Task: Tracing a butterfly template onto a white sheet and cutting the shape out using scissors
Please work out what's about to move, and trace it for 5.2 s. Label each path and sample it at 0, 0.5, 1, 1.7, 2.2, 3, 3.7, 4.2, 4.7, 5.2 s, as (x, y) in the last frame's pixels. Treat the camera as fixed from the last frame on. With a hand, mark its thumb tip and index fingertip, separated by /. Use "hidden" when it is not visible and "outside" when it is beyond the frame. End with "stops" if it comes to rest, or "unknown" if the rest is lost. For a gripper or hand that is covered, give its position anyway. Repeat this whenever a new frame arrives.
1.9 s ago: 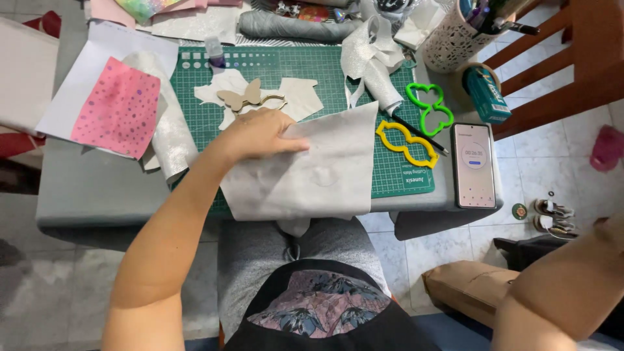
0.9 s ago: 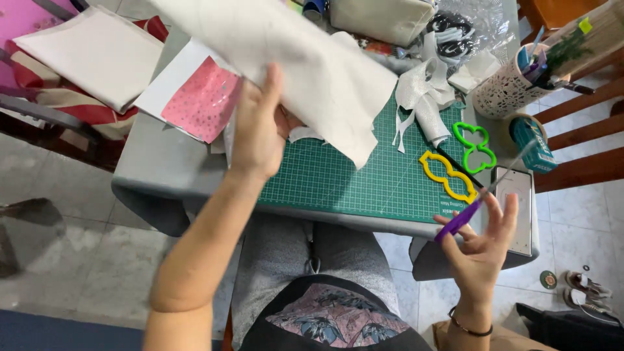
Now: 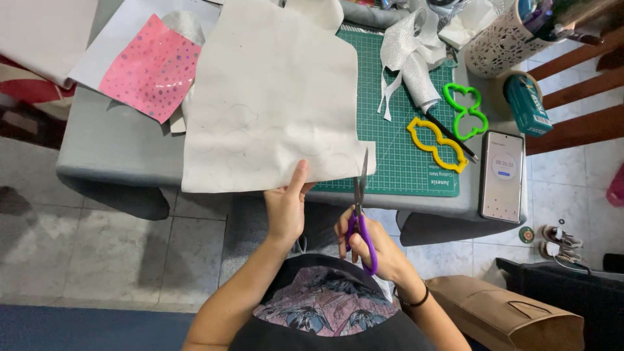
large white sheet: (278, 98) (271, 100) (271, 107) (272, 108) (273, 111) (271, 112) (273, 117) (276, 116) (275, 119) (278, 122)
purple-handled scissors: (358, 210) (352, 208) (348, 210) (349, 211) (352, 208) (359, 205) (356, 209) (349, 206) (344, 203) (339, 197)
left hand: (304, 173)/(296, 161) (338, 177)/(321, 159) (340, 186)/(315, 161) (341, 187)/(316, 162) (344, 188)/(313, 168) (344, 185)/(311, 166) (328, 204)/(304, 191) (318, 193)/(298, 181) (321, 195)/(296, 181) (315, 208)/(294, 195)
right hand: (349, 237)/(340, 235) (337, 234)/(335, 231) (331, 237)/(331, 231) (336, 240)/(335, 235) (337, 239)/(336, 232) (362, 236)/(364, 232) (359, 240)/(370, 239) (356, 239)/(364, 238) (355, 232)/(360, 234) (348, 227)/(360, 226)

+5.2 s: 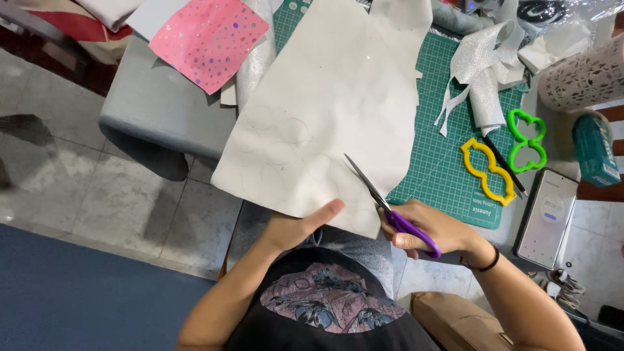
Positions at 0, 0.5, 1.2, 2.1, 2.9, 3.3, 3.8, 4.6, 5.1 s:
large white sheet: (331, 112) (332, 116) (332, 117) (341, 122) (339, 126) (344, 123) (345, 130) (343, 140) (338, 142)
purple-handled scissors: (385, 208) (383, 204) (373, 198) (365, 196) (357, 200) (346, 195) (351, 202) (342, 195) (335, 196)
left hand: (352, 212)/(327, 190) (339, 187)/(307, 165) (340, 195)/(309, 175) (346, 207)/(315, 188) (316, 194)/(299, 184) (322, 198)/(301, 198) (321, 207)/(307, 192) (295, 214)/(301, 198) (282, 210)/(290, 194)
right hand: (391, 243)/(399, 241) (392, 235)/(399, 234) (387, 230)/(391, 229) (367, 225)/(382, 224) (353, 232)/(357, 251) (338, 226)/(312, 262) (348, 227)/(337, 252) (349, 218)/(356, 235) (341, 219)/(350, 231)

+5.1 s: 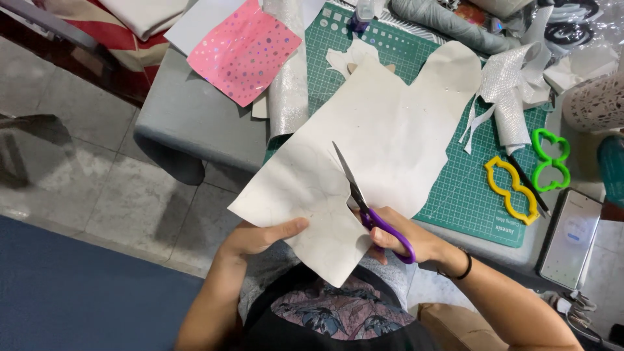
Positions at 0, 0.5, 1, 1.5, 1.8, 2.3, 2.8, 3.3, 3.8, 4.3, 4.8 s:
large white sheet: (366, 154) (367, 149) (364, 142) (372, 139) (381, 135) (382, 137) (391, 141) (397, 137) (405, 137) (424, 147) outside
purple-handled scissors: (365, 208) (364, 201) (366, 194) (367, 193) (368, 185) (367, 186) (376, 186) (375, 184) (373, 172) (418, 119) outside
small white sheet piece with traced outlines: hidden hidden hidden hidden hidden hidden hidden hidden hidden (328, 185) (280, 196)
left hand: (310, 219)/(315, 204) (317, 225)/(317, 211) (297, 229)/(307, 205) (310, 154)/(332, 122) (316, 160)/(341, 115) (319, 169)/(347, 118) (322, 163)/(350, 114) (325, 169)/(358, 120) (332, 164)/(365, 118) (359, 159)/(405, 110) (235, 184)/(212, 114)
right hand: (372, 232)/(377, 243) (370, 228)/(375, 235) (370, 225)/(372, 226) (372, 223)/(378, 221) (374, 216)/(372, 214) (369, 220)/(379, 213) (383, 222)/(386, 214) (382, 224)/(387, 210) (380, 211)/(382, 200) (406, 127)/(426, 112) unknown

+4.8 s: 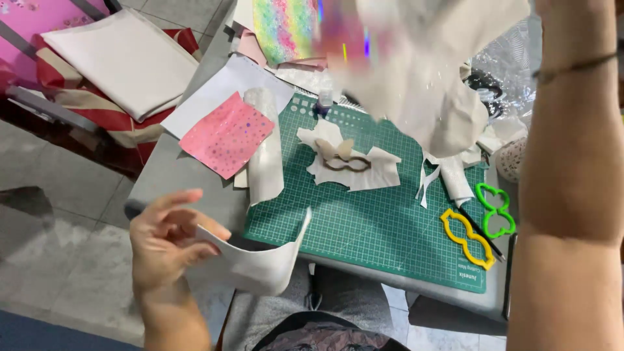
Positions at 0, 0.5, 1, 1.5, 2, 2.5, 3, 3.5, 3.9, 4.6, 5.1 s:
large white sheet: (373, 91) (370, 14) (383, 54) hidden hidden hidden hidden hidden hidden hidden hidden
purple-handled scissors: (415, 79) outside (430, 233) (432, 265) (457, 268) (417, 276) (439, 284) (411, 308) (398, 303) stops
small white sheet piece with traced outlines: (261, 261) (289, 259) (357, 250) (364, 239) (370, 258) (358, 231) (353, 252) (382, 232) (389, 233) (397, 233) (402, 234)
left hand: (220, 253)/(202, 193) (271, 245)/(269, 218) (359, 219)/(360, 189) (362, 270)/(364, 237) (362, 264)/(353, 261) (363, 253)/(361, 227) (388, 286)/(364, 261) (382, 276)/(357, 233) (388, 280)/(363, 222) (391, 275)/(374, 221) (394, 277)/(379, 222)

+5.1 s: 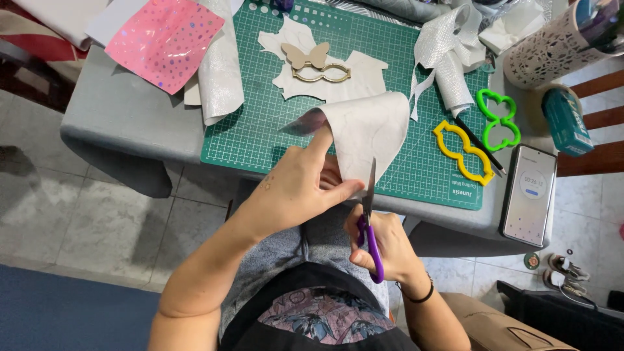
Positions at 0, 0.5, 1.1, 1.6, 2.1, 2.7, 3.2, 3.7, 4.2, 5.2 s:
small white sheet piece with traced outlines: (365, 135) (363, 132) (356, 132) (350, 134) (354, 134) (358, 134) (361, 137) (374, 139) (374, 141) (386, 154)
left hand: (355, 183)/(341, 125) (360, 181)/(339, 121) (365, 184)/(331, 133) (363, 182)/(331, 140) (360, 181)/(332, 140) (363, 181)/(336, 154) (364, 183)/(337, 160) (366, 186)/(349, 114) (362, 188)/(352, 117) (363, 198)/(369, 128)
right hand: (345, 263)/(351, 238) (345, 259)/(354, 237) (348, 254)/(341, 227) (350, 249)/(343, 228) (351, 251)/(346, 230) (357, 253)/(353, 236) (360, 255)/(356, 238) (367, 250)/(359, 235) (365, 252)/(367, 244) (373, 260)/(370, 242)

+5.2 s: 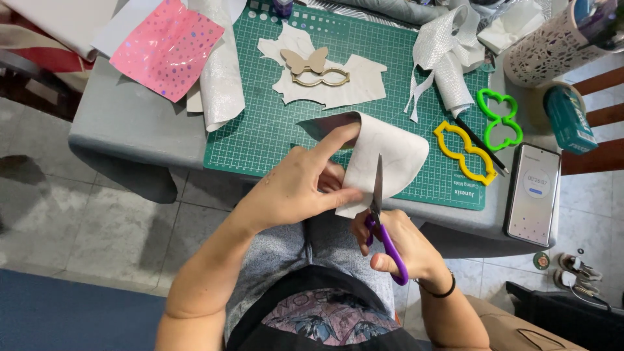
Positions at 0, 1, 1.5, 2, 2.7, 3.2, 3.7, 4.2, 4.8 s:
small white sheet piece with traced outlines: (384, 156) (390, 163) (390, 163) (387, 160) (376, 164) (376, 164) (378, 164) (376, 163) (370, 145)
left hand: (362, 200)/(366, 131) (361, 210)/(379, 146) (361, 212)/(381, 145) (363, 198)/(373, 130) (357, 193)/(350, 138) (356, 195)/(350, 143) (358, 198)/(350, 145) (357, 201)/(347, 142) (367, 182)/(343, 136)
right hand: (373, 262)/(371, 244) (383, 265)/(386, 246) (385, 262)/(390, 240) (377, 263)/(390, 241) (358, 267)/(352, 253) (350, 259)/(354, 249) (350, 258)/(354, 255) (348, 257)/(356, 252) (361, 253)/(351, 238)

